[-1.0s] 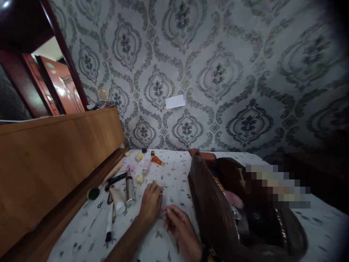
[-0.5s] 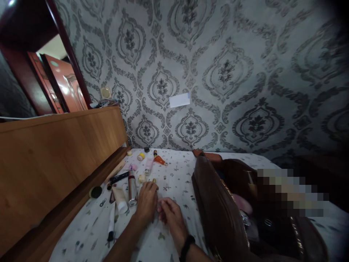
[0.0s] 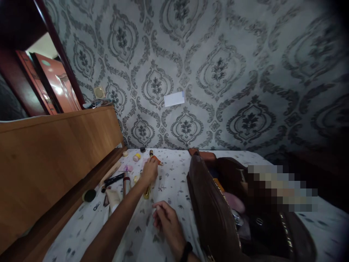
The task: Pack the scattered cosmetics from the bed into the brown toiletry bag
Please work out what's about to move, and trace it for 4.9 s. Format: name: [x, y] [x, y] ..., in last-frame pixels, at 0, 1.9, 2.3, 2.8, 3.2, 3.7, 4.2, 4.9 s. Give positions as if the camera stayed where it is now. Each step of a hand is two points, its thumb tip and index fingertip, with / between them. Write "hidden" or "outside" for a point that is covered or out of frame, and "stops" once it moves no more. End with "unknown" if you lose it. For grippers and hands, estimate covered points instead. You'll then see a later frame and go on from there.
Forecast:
orange tube: [156, 160] [153, 171] [157, 174] [159, 194] [158, 191] [163, 182] [221, 150] [212, 174]
left hand: [155, 167]/[159, 165] [151, 164]/[149, 166] [153, 167]/[153, 169] [152, 184]/[152, 181] [150, 182]/[149, 182] [156, 173]/[152, 171] [219, 136]/[205, 136] [208, 164]/[212, 168]
right hand: [154, 203]/[153, 210] [157, 209]/[154, 209] [159, 200]/[155, 205] [169, 195]/[161, 199] [164, 197]/[163, 193] [169, 199]/[163, 194] [169, 197]/[160, 199] [168, 197]/[159, 200]

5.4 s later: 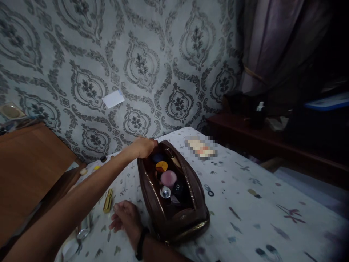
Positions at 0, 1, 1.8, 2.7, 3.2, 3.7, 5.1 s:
left hand: [148, 153]/[150, 154] [148, 159]/[150, 160] [147, 159]/[149, 159] [153, 148]/[154, 149] [121, 188]/[126, 185] [115, 204]/[120, 205] [89, 198]/[94, 194]
right hand: [115, 202]/[115, 208] [116, 203]/[115, 208] [115, 203]/[114, 208] [115, 203]/[114, 208] [115, 205]/[113, 210] [110, 211]/[110, 210] unknown

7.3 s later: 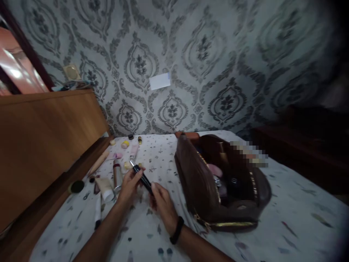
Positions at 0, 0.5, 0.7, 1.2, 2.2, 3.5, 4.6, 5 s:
black tube with silver cap: [143, 178] [145, 179] [144, 179] [143, 174] [220, 136] [227, 155] [224, 156] [222, 154]
left hand: [142, 170]/[143, 169] [135, 167]/[140, 167] [135, 166]/[138, 166] [134, 166]/[130, 159] [223, 128]/[214, 124] [227, 151]/[232, 151] [228, 151]/[223, 146] [224, 151]/[220, 145]
right hand: [150, 183]/[148, 194] [146, 187]/[149, 185] [147, 188]/[150, 185] [149, 186]/[152, 188] [150, 188]/[151, 190] unknown

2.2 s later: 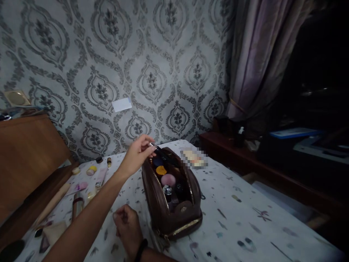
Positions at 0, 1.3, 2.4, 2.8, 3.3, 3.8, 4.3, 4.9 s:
black tube with silver cap: [159, 152] [174, 164] [173, 165] [172, 163] [171, 162] stops
left hand: [157, 147]/[154, 143] [172, 161]/[175, 160] [174, 161]/[170, 157] [173, 160]/[169, 156] [171, 160]/[170, 157] [155, 152]/[156, 148] [96, 199]/[101, 196] [82, 213]/[75, 208]

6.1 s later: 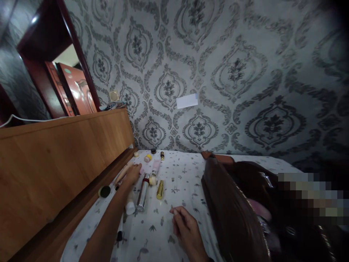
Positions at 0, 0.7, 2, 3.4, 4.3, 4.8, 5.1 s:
pink floral tube: [140, 170] [135, 161] [147, 162] hidden [139, 180] stops
plain pale pink tube: [156, 167] [156, 167] [157, 169] [166, 192] [158, 201] stops
left hand: [143, 173]/[142, 169] [139, 161]/[138, 160] [150, 165]/[149, 164] [152, 180]/[153, 177] [147, 177]/[146, 186] [125, 177]/[123, 175] [122, 178]/[118, 177]
right hand: [172, 208]/[172, 217] [172, 207]/[171, 217] [173, 208]/[170, 217] [182, 203]/[176, 210] [173, 206]/[170, 222] stops

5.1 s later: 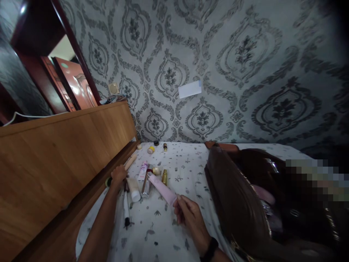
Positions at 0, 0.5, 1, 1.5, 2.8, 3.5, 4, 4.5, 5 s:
plain pale pink tube: [162, 188] [162, 188] [168, 195] [160, 185] stops
large beige tube: [130, 162] [128, 161] [163, 178] [185, 187] [185, 198] [218, 214] [301, 226] hidden [290, 147]
left hand: [127, 170]/[123, 169] [127, 162]/[127, 166] [156, 181]/[158, 182] [175, 200]/[177, 188] [171, 180]/[170, 172] [162, 177]/[161, 170] [171, 171]/[161, 157] [181, 158]/[169, 142] [204, 129]/[187, 121]
right hand: [176, 194]/[174, 208] [177, 194]/[173, 207] [177, 194]/[171, 190] [183, 193]/[181, 182] [179, 193]/[175, 187] [175, 198]/[171, 195] [185, 191]/[184, 207] [200, 192]/[181, 201] [192, 191]/[176, 201]

